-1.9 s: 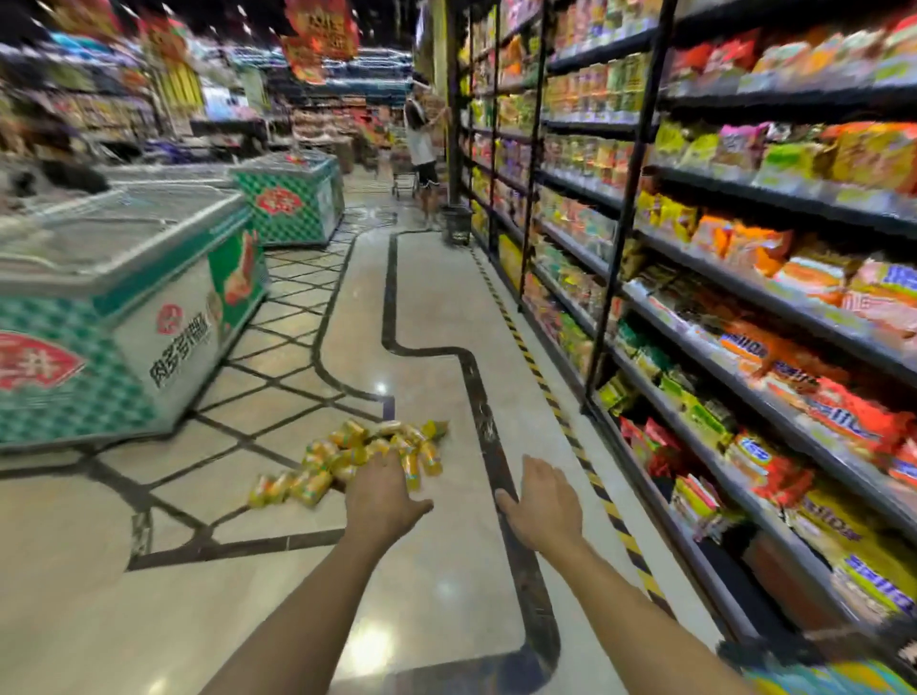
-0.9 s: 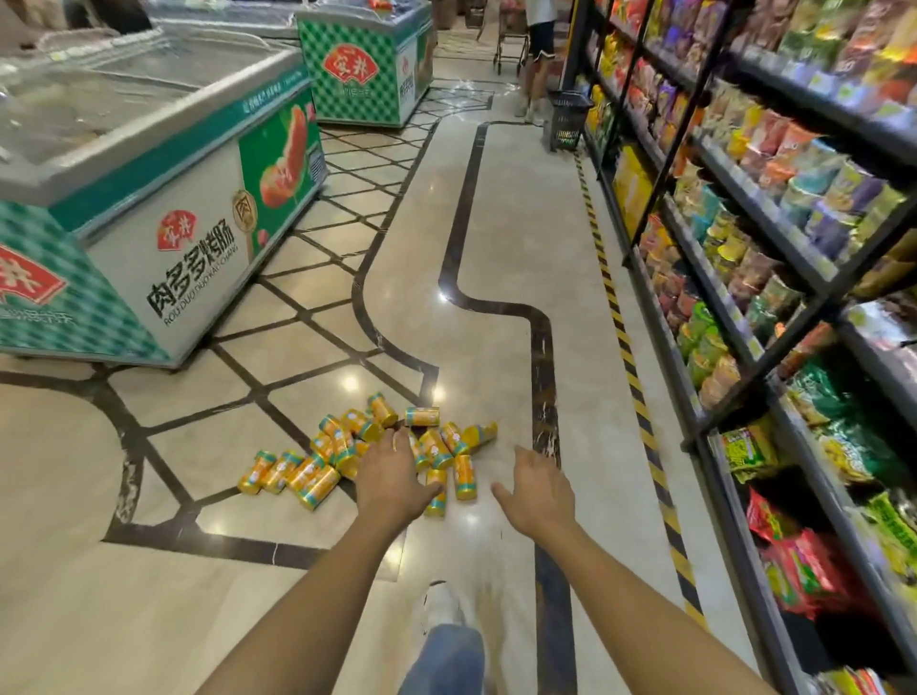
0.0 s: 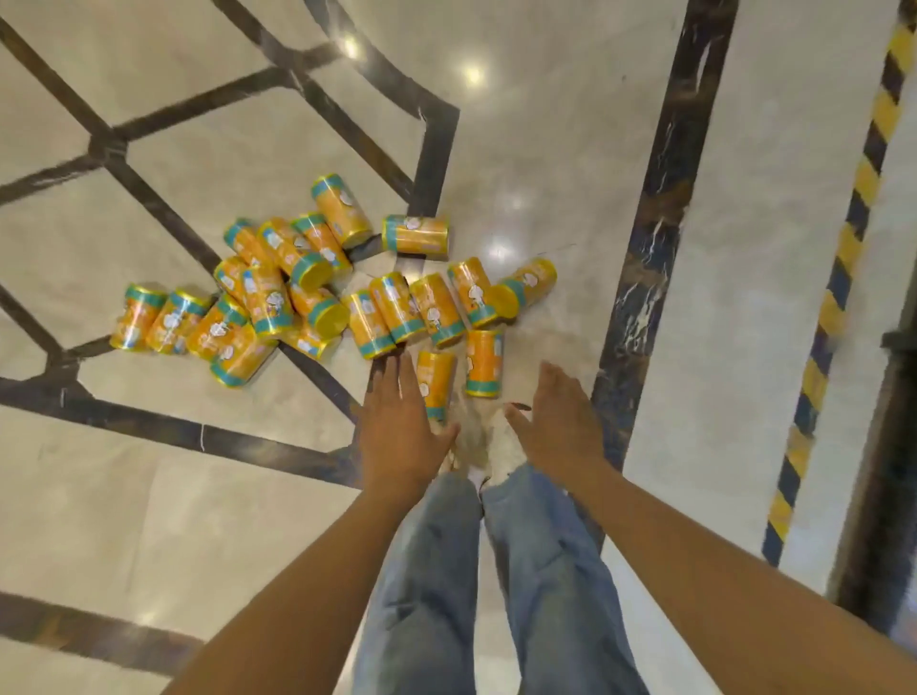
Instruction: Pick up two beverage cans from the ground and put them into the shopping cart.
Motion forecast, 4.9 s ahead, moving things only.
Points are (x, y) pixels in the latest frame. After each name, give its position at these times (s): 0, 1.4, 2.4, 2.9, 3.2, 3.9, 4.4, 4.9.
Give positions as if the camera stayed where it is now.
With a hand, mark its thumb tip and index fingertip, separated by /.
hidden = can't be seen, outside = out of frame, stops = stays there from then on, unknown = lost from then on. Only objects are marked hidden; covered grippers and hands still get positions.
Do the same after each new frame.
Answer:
orange can with teal band: (436, 383) (388, 238) hidden hidden hidden hidden hidden hidden
orange can with teal band: (484, 363) (476, 239) hidden hidden hidden hidden hidden hidden
left hand: (456, 409)/(396, 347) (425, 247)/(364, 207) unknown
right hand: (501, 392)/(543, 356) (460, 220)/(524, 159) unknown

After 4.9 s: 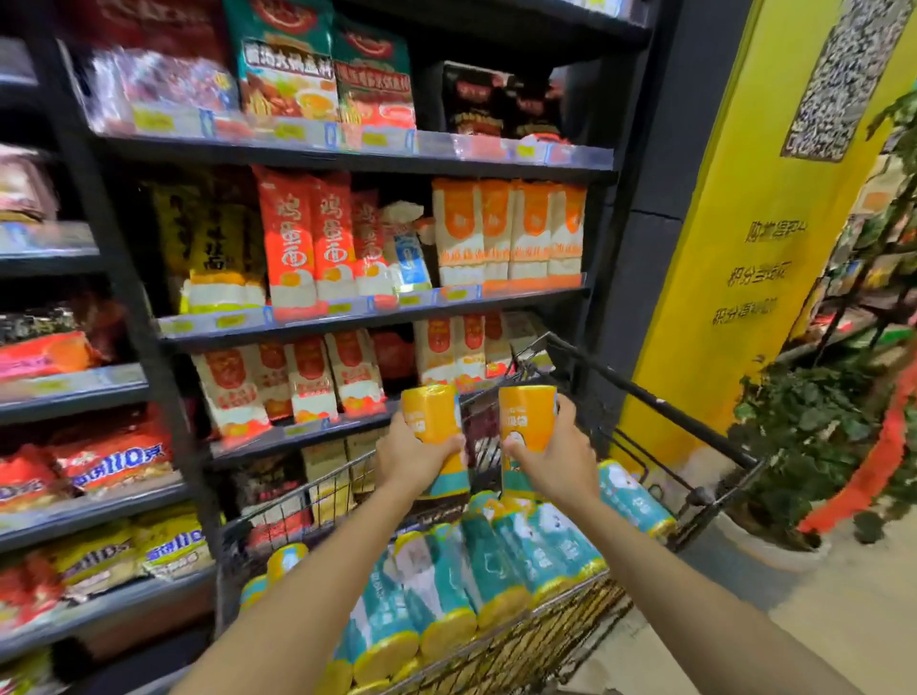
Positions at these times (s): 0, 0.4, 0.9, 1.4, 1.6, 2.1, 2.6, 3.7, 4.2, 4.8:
orange can with teal band: (436, 437) (427, 437) (421, 503) (426, 539) (427, 546) (429, 543) (434, 524) hidden hidden hidden
orange can with teal band: (527, 437) (481, 426) (459, 484) (460, 512) (460, 515) (462, 515) (470, 513) hidden hidden hidden
left hand: (463, 428)/(419, 416) (448, 432)/(412, 438) (442, 496)/(411, 514) (441, 530)/(420, 551) (449, 535)/(413, 556) (429, 542)/(410, 549) (424, 491)/(387, 494) unknown
right hand: (506, 432)/(557, 390) (459, 432)/(490, 400) (445, 494)/(468, 476) (447, 523)/(471, 497) (447, 524)/(471, 501) (456, 521)/(473, 516) (439, 478)/(449, 460) outside unknown

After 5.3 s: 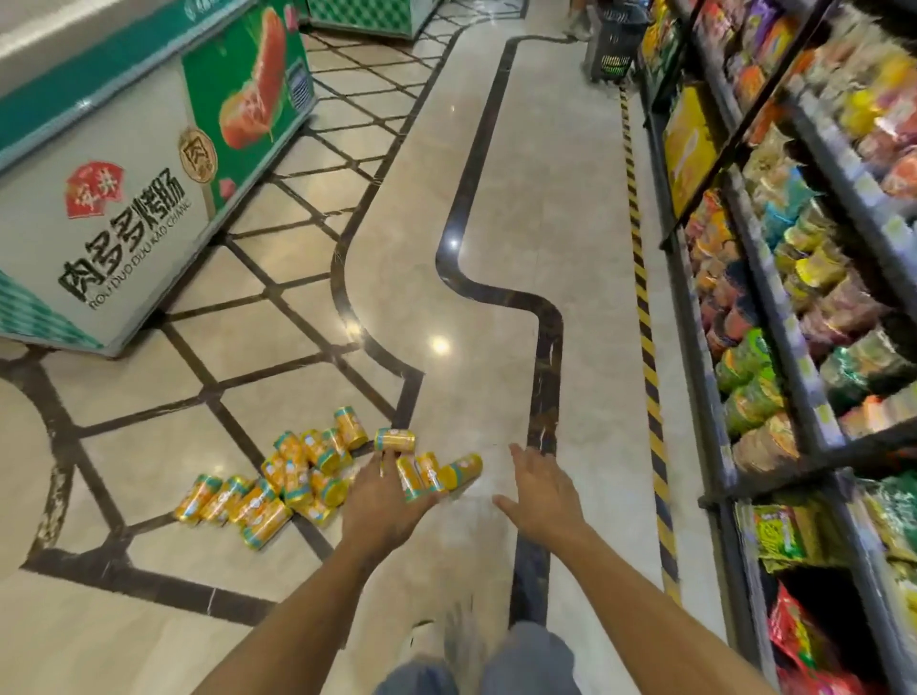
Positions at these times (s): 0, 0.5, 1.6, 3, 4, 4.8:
orange can with teal band: (430, 473) (430, 473) (431, 462) (575, 63) hidden hidden
orange can with teal band: (460, 471) (460, 471) (465, 463) (657, 66) hidden hidden
left hand: (445, 480)/(392, 441) (456, 412)/(426, 413) (440, 455)/(416, 456) (612, 57)/(582, 42) unknown
right hand: (490, 481)/(513, 433) (480, 408)/(498, 399) (460, 452)/(478, 462) (645, 56)/(706, 48) unknown

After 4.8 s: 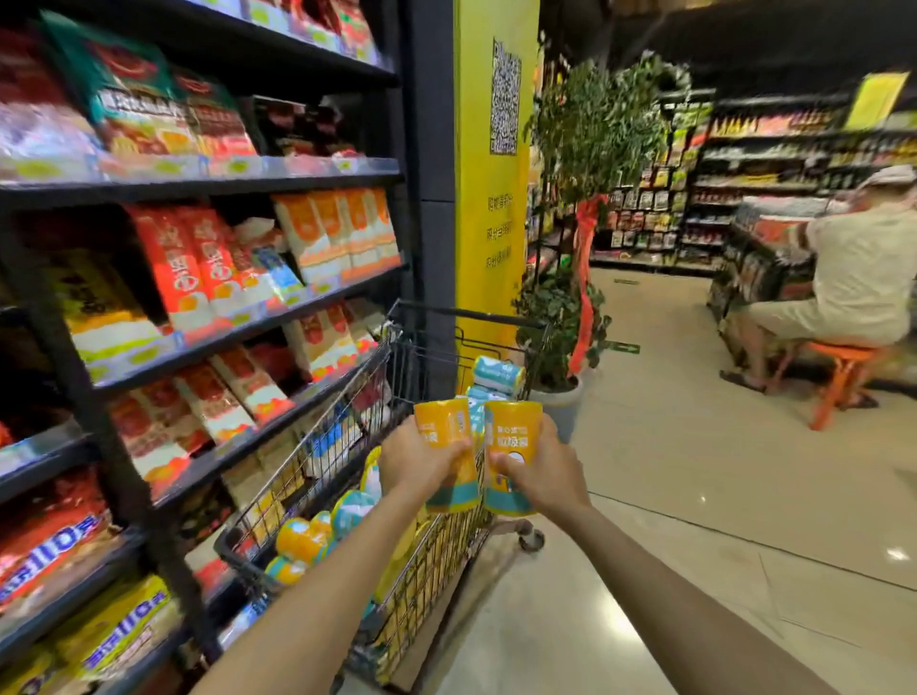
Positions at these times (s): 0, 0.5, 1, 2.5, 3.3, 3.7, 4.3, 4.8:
orange can with teal band: (447, 454) (430, 381) (330, 422) (352, 500) hidden hidden hidden hidden
orange can with teal band: (512, 456) (471, 372) (360, 404) (371, 469) hidden hidden hidden hidden
left hand: (473, 430)/(441, 429) (446, 364)/(422, 372) (338, 405)/(321, 420) (347, 486)/(329, 512) (320, 500)/(254, 527) outside unknown
right hand: (493, 445)/(520, 414) (458, 369)/(475, 355) (345, 406)/(355, 392) (367, 466)/(371, 460) (311, 467)/(258, 452) outside unknown

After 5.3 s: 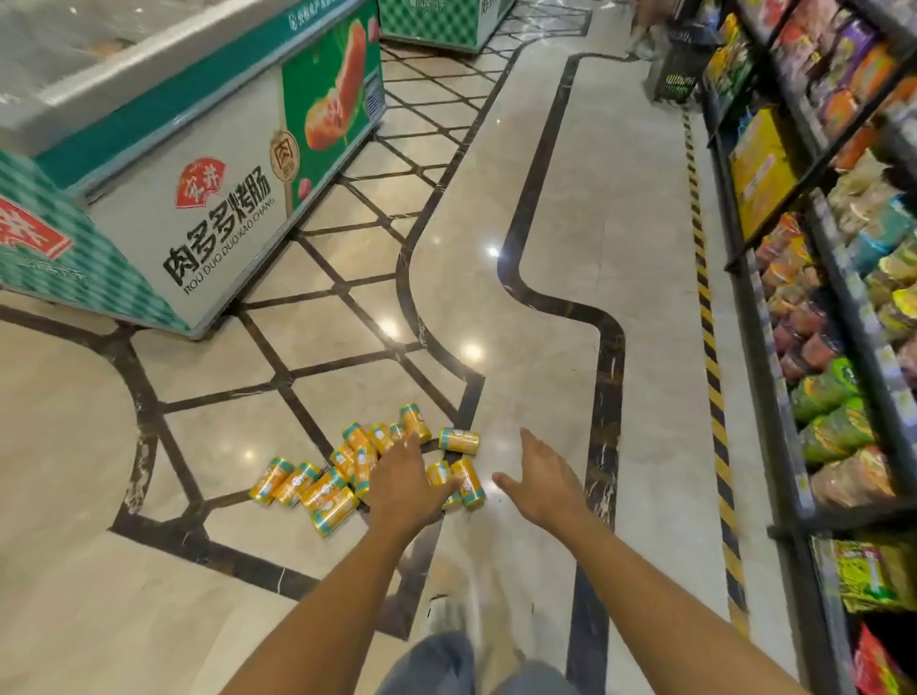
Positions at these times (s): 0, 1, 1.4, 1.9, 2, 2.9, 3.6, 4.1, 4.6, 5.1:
orange can with teal band: (446, 484) (446, 484) (444, 484) (450, 462) (449, 442) (465, 68) (682, 39) outside hidden hidden
orange can with teal band: (467, 483) (467, 483) (465, 483) (478, 454) (479, 437) (517, 73) (788, 68) outside hidden hidden
left hand: (461, 467)/(413, 421) (449, 470)/(420, 463) (451, 473)/(420, 468) (458, 454)/(435, 446) (461, 433)/(439, 432) (476, 67)/(439, 24) (714, 52)/outside outside unknown
right hand: (495, 465)/(525, 422) (466, 464)/(477, 454) (458, 489)/(472, 475) (471, 458)/(484, 447) (472, 442)/(485, 432) (505, 76)/(533, 44) (747, 73)/(843, 40) unknown

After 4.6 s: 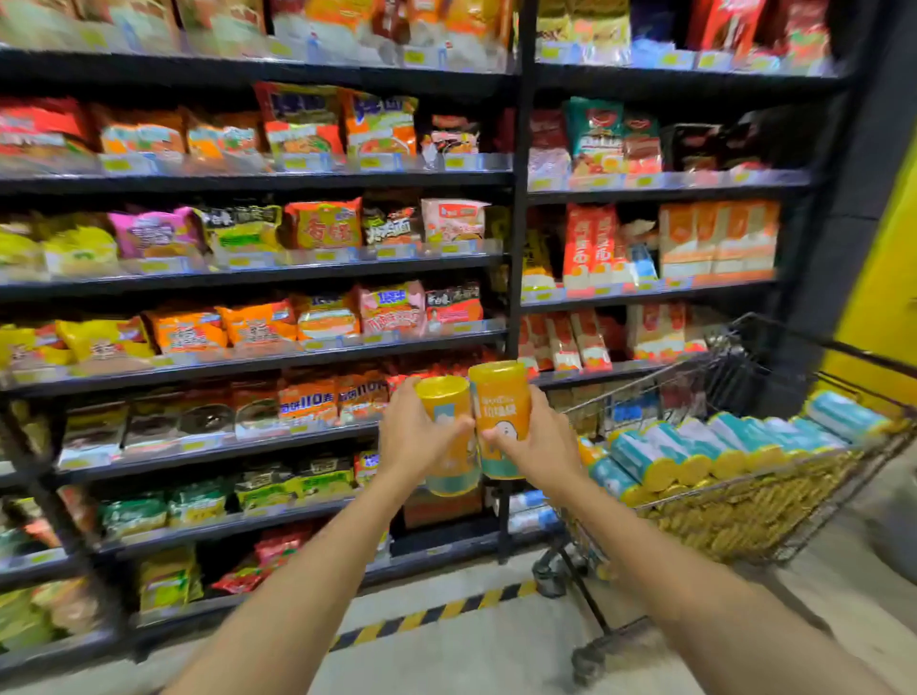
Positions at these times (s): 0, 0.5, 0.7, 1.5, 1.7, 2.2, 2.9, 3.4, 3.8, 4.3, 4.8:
orange can with teal band: (449, 434) (593, 395) (593, 376) (582, 432) (578, 442) (580, 444) (595, 424) hidden hidden hidden hidden
orange can with teal band: (502, 418) (640, 394) (642, 371) (609, 422) (605, 435) (605, 441) (614, 419) hidden hidden hidden hidden
left hand: (472, 415)/(431, 383) (617, 376)/(580, 358) (611, 360)/(580, 350) (591, 418)/(565, 420) (583, 429)/(556, 432) (582, 427)/(554, 420) (560, 414)/(531, 401) (589, 620)/(550, 634) outside unknown
right hand: (483, 425)/(513, 391) (625, 397)/(645, 378) (628, 373)/(646, 358) (601, 422)/(612, 421) (597, 432)/(613, 433) (594, 436)/(613, 433) (577, 405)/(563, 378) (583, 545)/(525, 513) outside outside unknown

